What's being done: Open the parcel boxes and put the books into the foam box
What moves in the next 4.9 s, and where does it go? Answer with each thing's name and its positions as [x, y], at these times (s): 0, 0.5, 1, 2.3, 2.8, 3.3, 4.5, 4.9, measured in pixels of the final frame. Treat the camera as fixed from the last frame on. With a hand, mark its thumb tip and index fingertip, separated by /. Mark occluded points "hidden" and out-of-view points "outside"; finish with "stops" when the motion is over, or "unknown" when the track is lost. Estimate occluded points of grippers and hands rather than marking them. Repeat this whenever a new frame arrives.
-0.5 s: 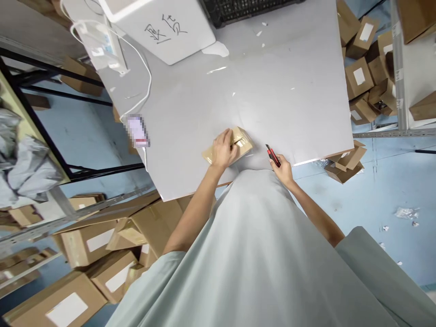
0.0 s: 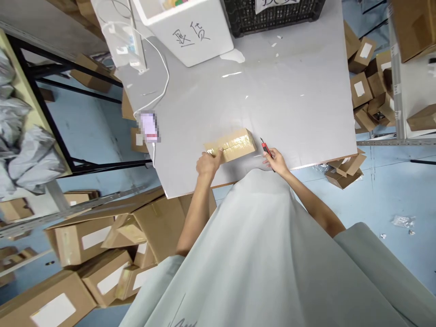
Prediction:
small cardboard parcel box: [230, 146] [229, 145] [229, 147] [232, 146] [229, 149] [231, 146] [229, 142] [238, 139]
red and black utility knife: [267, 150] [260, 142] [258, 141] [271, 143] [262, 146] [267, 153] hidden [282, 144]
left hand: [221, 148]/[208, 151] [241, 145]/[240, 127] [240, 144]/[237, 132] [230, 144]/[232, 138] [245, 158]/[244, 145] [245, 160]/[247, 151] [201, 139]/[211, 143] [224, 158]/[223, 151]
right hand: [262, 151]/[266, 152] [255, 145]/[257, 146] [256, 148]/[256, 142] [269, 149]/[271, 144] [262, 151]/[260, 145] [267, 159]/[265, 155] [248, 122]/[247, 135] [260, 148]/[258, 144]

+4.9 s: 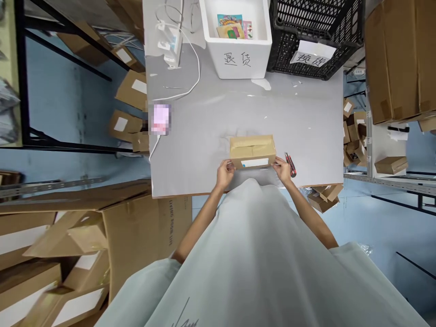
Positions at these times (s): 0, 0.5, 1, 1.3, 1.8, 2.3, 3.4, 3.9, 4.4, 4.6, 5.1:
small cardboard parcel box: [253, 152] [253, 160] [253, 159] [251, 159] [252, 160] [253, 161] [252, 162] [251, 162] [248, 165] [249, 164] [245, 162]
red and black utility knife: [290, 164] [290, 164] [288, 161] [287, 161] [284, 162] [283, 165] [283, 179] [282, 172] [251, 141] [283, 141] [279, 170]
left hand: [235, 167]/[234, 160] [236, 166]/[233, 158] [259, 165]/[263, 149] [256, 162]/[262, 149] [259, 162]/[261, 150] [263, 166]/[262, 161] [261, 175]/[264, 167] [246, 163]/[242, 151] [256, 171]/[253, 183] [257, 168]/[257, 163] [254, 166]/[258, 154]
right hand: [272, 164]/[269, 160] [273, 161]/[272, 157] [286, 168]/[288, 162] [283, 167]/[283, 160] [280, 168]/[278, 160] [280, 172]/[276, 164] [281, 185]/[277, 178] [276, 165]/[275, 171] [241, 139]/[243, 140] [274, 145]/[274, 144] [275, 176]/[274, 170]

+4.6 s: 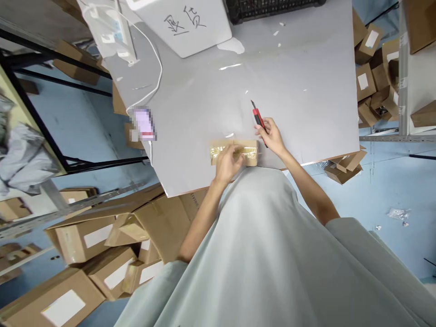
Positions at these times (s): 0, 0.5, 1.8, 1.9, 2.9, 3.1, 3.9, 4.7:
small cardboard parcel box: [234, 153] [236, 149] [236, 148] [237, 149] [224, 144] [225, 147] [227, 144] [227, 142]
red and black utility knife: [259, 118] [266, 154] [267, 162] [267, 162] [294, 144] stops
left hand: [243, 156]/[243, 150] [243, 152]/[245, 138] [244, 149]/[241, 135] [240, 145]/[235, 131] [204, 134]/[207, 135] [208, 134]/[212, 134] [230, 150]/[220, 136] [227, 159]/[215, 147]
right hand: [254, 125]/[257, 122] [268, 160]/[266, 152] [270, 167]/[265, 161] [270, 168]/[266, 160] [252, 156]/[245, 145] [254, 158]/[247, 148] [252, 145]/[253, 137] [262, 141]/[259, 136]

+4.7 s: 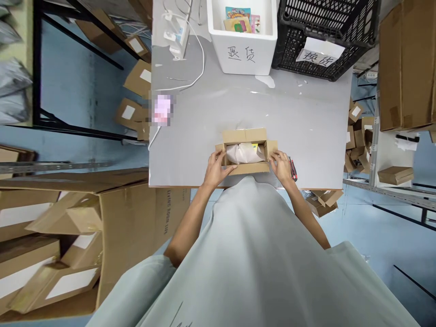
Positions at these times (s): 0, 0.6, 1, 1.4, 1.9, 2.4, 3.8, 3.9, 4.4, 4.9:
small cardboard parcel box: [245, 152] [243, 151] [245, 153] [245, 153] [245, 153] [245, 153] [333, 167] [335, 163] [332, 165] [332, 165]
small yellow and pink book: [247, 153] [246, 151] [248, 153] [224, 147] [167, 146] [188, 157] [204, 160] [204, 160] [197, 162] [222, 155]
white foam wrapping sheet: [243, 153] [244, 152] [247, 153] [219, 144] [166, 148] [192, 158] [207, 161] [207, 161] [198, 160] [225, 157]
left hand: [235, 166]/[227, 153] [241, 159]/[236, 149] [245, 155]/[246, 152] [218, 144]/[216, 138] [161, 144]/[167, 144] [196, 155]/[188, 152] [280, 149]/[281, 146] [252, 149]/[253, 145] [201, 163]/[190, 164] [219, 159]/[217, 158]
right hand: [270, 159]/[268, 154] [248, 160]/[255, 152] [248, 155]/[253, 150] [234, 144]/[238, 146] [218, 137]/[220, 134] [274, 150]/[284, 145] [346, 180]/[352, 176] [335, 171]/[339, 166] [219, 162]/[222, 152] [250, 161]/[247, 160]

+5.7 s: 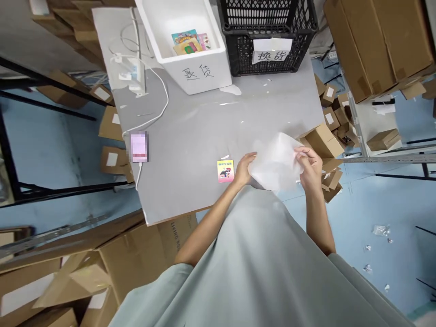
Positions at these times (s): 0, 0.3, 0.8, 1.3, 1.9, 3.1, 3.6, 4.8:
white foam wrapping sheet: [276, 162] [290, 148] [334, 146] [315, 143] [311, 149] stops
left hand: [260, 166]/[259, 161] [285, 156]/[283, 150] [312, 153]/[311, 154] [255, 146]/[257, 143] [223, 177]/[220, 174] [210, 174]/[217, 171] [216, 177]/[221, 173] [212, 177]/[215, 171]
right hand: [297, 154]/[292, 152] [284, 168]/[291, 155] [324, 153]/[327, 143] [313, 150]/[313, 147] [230, 176]/[231, 175] [236, 169]/[236, 170] [240, 170]/[241, 169] [232, 183]/[240, 177]

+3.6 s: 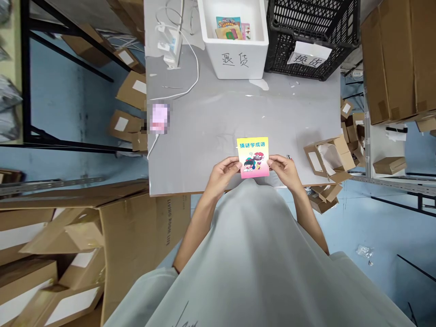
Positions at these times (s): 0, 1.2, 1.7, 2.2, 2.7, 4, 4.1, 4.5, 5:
small yellow and pink book: [253, 157] [246, 165] [246, 166] [249, 166] [244, 161] [246, 147] [246, 144] [240, 92] [285, 12]
left hand: [243, 162]/[243, 160] [239, 161]/[238, 157] [242, 164]/[238, 161] [242, 164]/[241, 163] [248, 163]/[241, 161] [239, 154]/[237, 149] [242, 154]/[241, 144] [237, 108]/[234, 103] [280, 28]/[277, 21]
right hand: [267, 161]/[264, 161] [255, 172]/[260, 168] [253, 169]/[260, 166] [253, 168]/[261, 169] [246, 178]/[247, 166] [256, 159]/[256, 158] [257, 154]/[257, 154] [249, 103]/[252, 107] [291, 31]/[293, 36]

